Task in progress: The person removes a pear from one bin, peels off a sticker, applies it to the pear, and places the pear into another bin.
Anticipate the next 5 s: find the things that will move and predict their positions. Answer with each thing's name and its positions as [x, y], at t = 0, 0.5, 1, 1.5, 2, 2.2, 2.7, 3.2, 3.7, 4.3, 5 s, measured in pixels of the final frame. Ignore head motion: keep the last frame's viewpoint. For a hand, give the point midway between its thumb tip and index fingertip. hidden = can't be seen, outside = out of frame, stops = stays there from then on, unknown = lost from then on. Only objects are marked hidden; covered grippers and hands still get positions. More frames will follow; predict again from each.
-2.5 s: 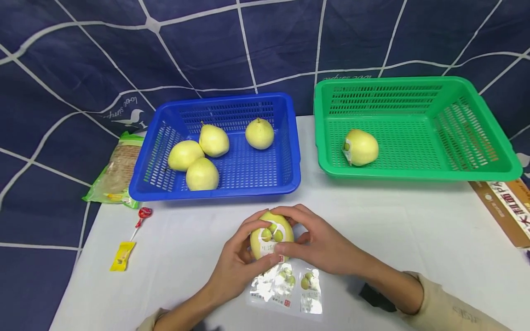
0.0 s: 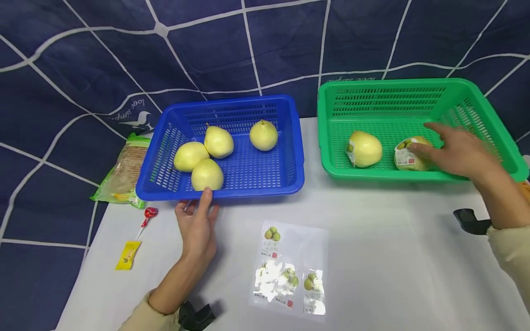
yellow pear: [263, 136] [263, 136] [262, 136] [262, 135] [261, 138] [256, 138] [260, 160] [264, 232] [259, 248] [243, 243] [253, 253]
left hand: [192, 192] [190, 193] [180, 194] [171, 191] [179, 193] [179, 193] [179, 193] [161, 207] [255, 248] [243, 243] [251, 253]
right hand: [419, 130] [288, 118] [256, 130] [251, 141] [250, 137] [245, 135] [255, 157] [258, 236] [259, 233] [266, 241] [270, 239]

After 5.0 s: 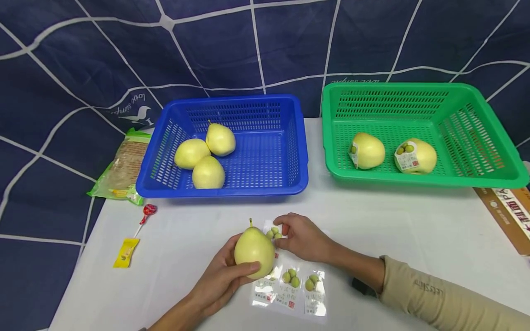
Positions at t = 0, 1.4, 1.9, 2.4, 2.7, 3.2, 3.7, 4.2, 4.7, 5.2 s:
yellow pear: [254, 253] [245, 250] [244, 250] [246, 251] [247, 251] [249, 252] [249, 252] [248, 251] [249, 249] [261, 234]
white pear-print sticker: [274, 238] [274, 238] [274, 238] [274, 238] [274, 238] [274, 238] [274, 240] [276, 246] [288, 245] [291, 237]
left hand: [252, 253] [242, 245] [242, 245] [243, 246] [244, 247] [247, 248] [247, 248] [247, 247] [246, 245] [259, 230]
right hand: [271, 239] [266, 250] [267, 252] [274, 237] [272, 237] [269, 239] [269, 237] [275, 251] [286, 246] [281, 226]

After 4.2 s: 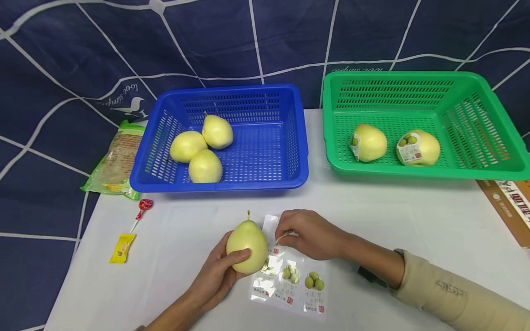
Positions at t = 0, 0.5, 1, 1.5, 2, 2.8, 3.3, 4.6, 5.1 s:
yellow pear: [247, 247] [248, 245] [261, 230] [271, 226] [267, 225] [272, 225] [272, 224] [413, 122] [396, 126]
white pear-print sticker: [276, 244] [287, 243] [290, 236] [281, 233] [274, 227] [275, 232] [275, 230] [408, 126] [389, 132]
left hand: [245, 243] [245, 241] [258, 226] [268, 221] [267, 222] [264, 209] [263, 215] [191, 186] [191, 187]
right hand: [274, 247] [285, 243] [281, 223] [273, 223] [274, 210] [273, 214] [274, 213] [424, 112] [400, 112]

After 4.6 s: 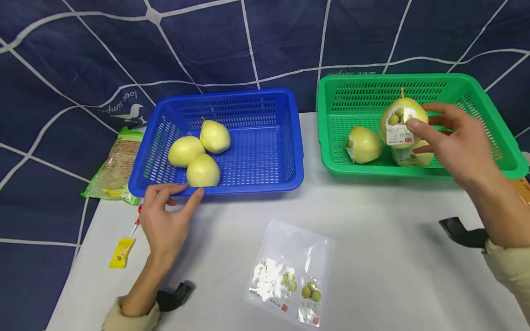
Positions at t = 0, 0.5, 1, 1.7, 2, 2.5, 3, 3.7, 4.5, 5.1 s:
yellow pear: [404, 123] [389, 127] [426, 120] stops
yellow pear: [203, 171] [203, 171] [203, 171] [203, 171] [202, 173] [207, 172] [207, 154] [245, 208] [253, 235] [268, 245]
white pear-print sticker: [400, 127] [383, 134] hidden hidden hidden hidden hidden hidden hidden hidden
left hand: [188, 190] [189, 190] [189, 191] [189, 192] [188, 193] [189, 192] [189, 192] [200, 205] [242, 232] [259, 242]
right hand: [415, 113] [394, 114] [348, 103] [195, 159] [184, 172] [192, 174] [193, 154] [237, 205] [278, 238] [306, 301]

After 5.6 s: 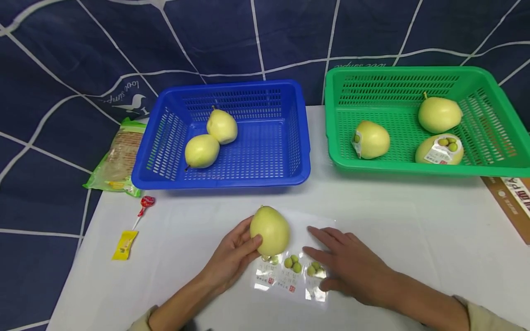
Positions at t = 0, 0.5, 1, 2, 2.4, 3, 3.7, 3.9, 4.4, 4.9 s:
yellow pear: [270, 231] [269, 219] [268, 217] [269, 218] [269, 218] [270, 218] [271, 218] [273, 219] [275, 221] [278, 224]
clear plastic sticker sheet: [296, 257] [294, 231] stops
white pear-print sticker: [316, 279] [316, 279] [316, 279] [316, 279] [316, 279] [314, 240] [328, 217] [323, 213] [283, 212] [285, 226]
left hand: [259, 228] [259, 216] [258, 212] [258, 214] [259, 215] [260, 215] [261, 214] [263, 215] [266, 218] [267, 221]
right hand: [309, 271] [314, 244] [316, 245] [316, 251] [309, 262] [319, 253] [346, 215] [340, 215] [292, 233] [282, 228]

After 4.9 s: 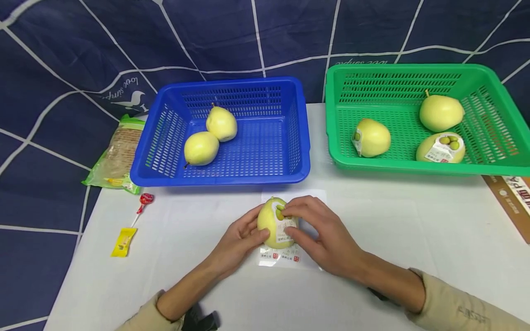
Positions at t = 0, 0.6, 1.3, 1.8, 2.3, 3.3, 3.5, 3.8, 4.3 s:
yellow pear: [277, 222] [282, 229] [289, 236] [289, 231] [290, 232] [390, 163] [420, 119] [416, 118] [407, 125]
white pear-print sticker: [284, 223] [280, 234] [292, 244] [288, 235] [290, 238] [390, 165] [414, 117] [404, 119] [397, 127]
left hand: [267, 219] [281, 221] [292, 229] [285, 222] [286, 223] [220, 177] stops
right hand: [281, 226] [279, 222] [285, 225] [282, 227] [287, 221] [403, 151] [428, 106] [420, 103] [411, 107]

